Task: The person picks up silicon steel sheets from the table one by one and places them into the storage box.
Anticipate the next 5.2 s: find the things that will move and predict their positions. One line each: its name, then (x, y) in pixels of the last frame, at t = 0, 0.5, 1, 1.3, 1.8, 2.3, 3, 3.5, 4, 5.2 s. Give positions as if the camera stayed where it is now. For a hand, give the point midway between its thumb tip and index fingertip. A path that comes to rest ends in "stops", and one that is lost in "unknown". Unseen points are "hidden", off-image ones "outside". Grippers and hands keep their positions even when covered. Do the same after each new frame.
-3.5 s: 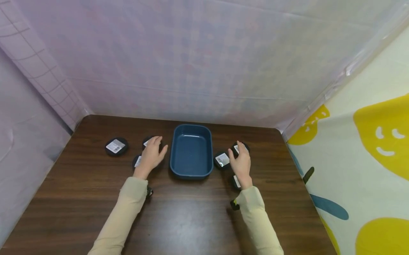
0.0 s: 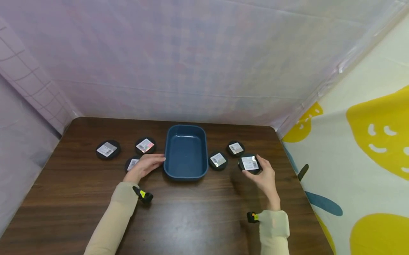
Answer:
black round disc with white label: (249, 164) (252, 156) (244, 150) (237, 146) (225, 143) (212, 141) (200, 143) (197, 147) (195, 151) (190, 162)
right hand: (249, 164) (251, 155) (243, 149) (236, 146) (224, 142) (211, 141) (199, 142) (196, 146) (194, 150) (189, 161)

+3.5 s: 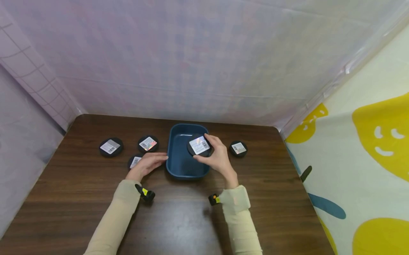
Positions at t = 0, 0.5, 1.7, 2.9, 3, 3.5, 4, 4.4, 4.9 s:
black round disc with white label: (199, 146) (198, 150) (193, 161) (190, 165) stops
right hand: (198, 145) (196, 150) (191, 160) (189, 165) (190, 166) (190, 167) (190, 169) (189, 164) (195, 148)

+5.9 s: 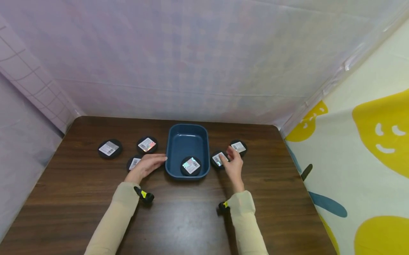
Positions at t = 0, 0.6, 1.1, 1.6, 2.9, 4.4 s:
black round disc with white label: (220, 159) (220, 160) (219, 160) (220, 159) (224, 147) (200, 144)
right hand: (223, 151) (223, 158) (220, 160) (220, 161) (222, 147) (199, 144)

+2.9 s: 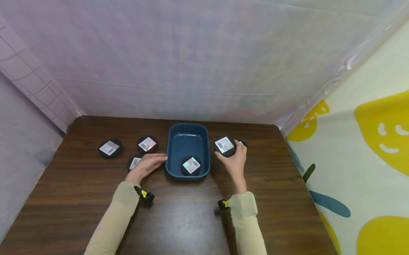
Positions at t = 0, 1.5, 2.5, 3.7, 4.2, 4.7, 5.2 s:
black round disc with white label: (224, 146) (200, 142) (196, 149) (190, 158) (190, 159) stops
right hand: (223, 147) (199, 144) (195, 150) (190, 158) (191, 159) (191, 163) (190, 166)

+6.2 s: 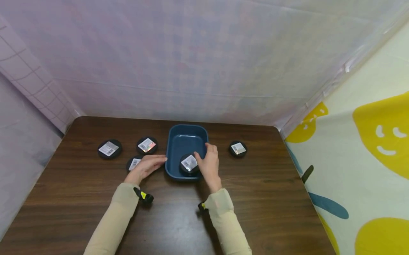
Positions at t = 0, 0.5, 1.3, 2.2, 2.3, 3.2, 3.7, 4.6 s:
black round disc with white label: (238, 149) (238, 149) (238, 149) (238, 149) (238, 149) (239, 149) (240, 145) (232, 139)
right hand: (199, 148) (214, 149) (234, 154) (239, 151) (239, 151) (238, 151) (239, 147) (232, 141)

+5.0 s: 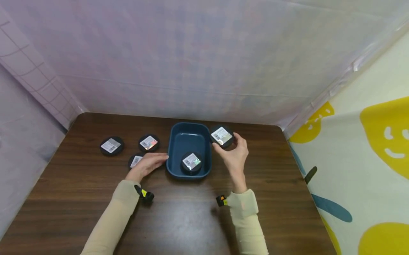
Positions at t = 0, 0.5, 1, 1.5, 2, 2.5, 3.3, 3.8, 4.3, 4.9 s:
black round disc with white label: (222, 136) (210, 137) (201, 138) (196, 139) (193, 145) (193, 150) (192, 156) stops
right hand: (222, 139) (211, 140) (202, 141) (198, 141) (195, 147) (195, 152) (193, 157) (193, 158) stops

